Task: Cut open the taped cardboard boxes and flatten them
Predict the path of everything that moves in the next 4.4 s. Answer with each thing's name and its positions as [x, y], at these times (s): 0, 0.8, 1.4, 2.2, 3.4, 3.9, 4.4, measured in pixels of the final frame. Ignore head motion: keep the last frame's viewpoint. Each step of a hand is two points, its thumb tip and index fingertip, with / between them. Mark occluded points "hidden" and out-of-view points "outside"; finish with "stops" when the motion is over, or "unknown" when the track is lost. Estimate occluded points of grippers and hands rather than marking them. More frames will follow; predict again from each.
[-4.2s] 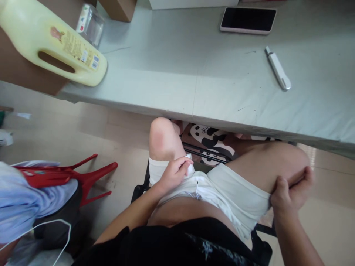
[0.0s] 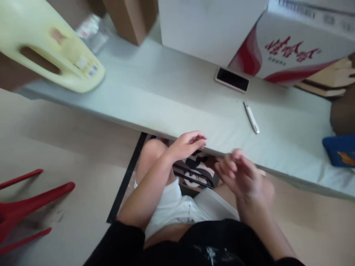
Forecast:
small brown cardboard box: [132, 18] [132, 18] [159, 65] [206, 115] [211, 85] [204, 85] [195, 84]
left hand: [205, 142]/[206, 143] [144, 75]/[145, 79] [111, 77]/[110, 76] [196, 81]/[197, 80] [183, 79]/[178, 74] unknown

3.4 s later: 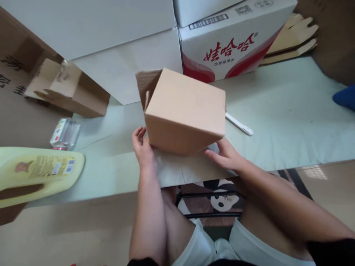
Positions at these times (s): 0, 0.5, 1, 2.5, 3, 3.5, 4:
small brown cardboard box: [183, 111] [176, 116] [168, 118] [184, 139] [189, 140] [196, 135] [193, 134]
white utility knife: [239, 124] [239, 124] [239, 124] [239, 124] [231, 126] [234, 157] [228, 164]
right hand: [204, 153]/[201, 129] [207, 151]/[210, 120] [207, 153]/[202, 129] [222, 133]/[221, 124] [236, 136]/[229, 133] [241, 187]/[231, 172] [235, 183]/[221, 174]

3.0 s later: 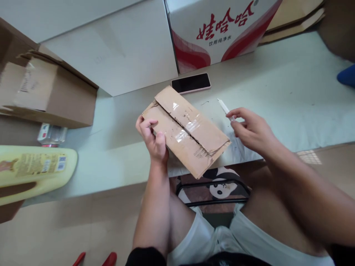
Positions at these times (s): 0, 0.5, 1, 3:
small brown cardboard box: [185, 132] [190, 125] [190, 124] [182, 109]
white utility knife: [227, 113] [226, 142] [221, 149] [227, 98]
right hand: [232, 123]/[225, 120] [236, 175]/[225, 159] [230, 170]/[215, 162] [208, 130]/[205, 116]

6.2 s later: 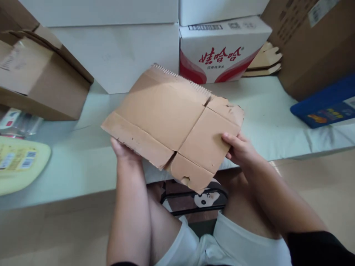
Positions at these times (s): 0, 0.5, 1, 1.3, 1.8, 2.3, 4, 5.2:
small brown cardboard box: [173, 126] [328, 82] [261, 65] stops
small brown cardboard box: [42, 80] [42, 80] [42, 80] [42, 80] [42, 80] [39, 83] [178, 131] [181, 130]
left hand: [111, 121]/[127, 116] [105, 126]/[119, 126] [104, 122]/[119, 123] [98, 124]/[114, 124] [44, 153]/[63, 150] [46, 156]/[57, 154] [150, 122]/[150, 111] [139, 127]/[143, 112]
right hand: [221, 134]/[218, 137] [313, 131]/[317, 135] [265, 72]/[264, 72] [236, 93]/[236, 93] [145, 107]/[141, 103] [13, 115]/[10, 112] [214, 145]/[209, 128] [219, 147]/[208, 129]

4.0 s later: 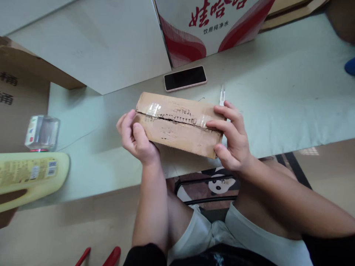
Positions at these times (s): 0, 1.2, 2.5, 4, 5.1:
small brown cardboard box: [179, 124] [181, 123] [183, 123] [186, 130] [185, 132]
left hand: [136, 125]/[135, 110] [120, 135]/[126, 114] [136, 126]/[139, 108] [139, 127]/[144, 112] [140, 127]/[146, 111]
right hand: [213, 145]/[205, 125] [218, 149]/[203, 125] [215, 149]/[204, 128] [216, 143]/[213, 117] [219, 132]/[212, 123]

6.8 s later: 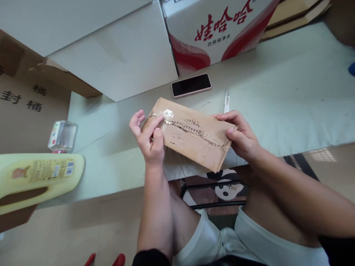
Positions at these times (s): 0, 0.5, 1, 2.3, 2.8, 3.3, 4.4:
small brown cardboard box: [189, 134] [177, 134] [171, 105] [174, 132] stops
left hand: [156, 129]/[162, 118] [136, 128]/[143, 117] [150, 121]/[165, 121] [152, 131]/[148, 116] [151, 133]/[154, 120] [150, 135]/[153, 118] [152, 131]/[154, 120]
right hand: [225, 131]/[218, 122] [231, 122]/[210, 119] [202, 152]/[196, 122] [205, 142]/[191, 127] [205, 141]/[191, 127] [205, 140]/[190, 127] [204, 149]/[189, 137]

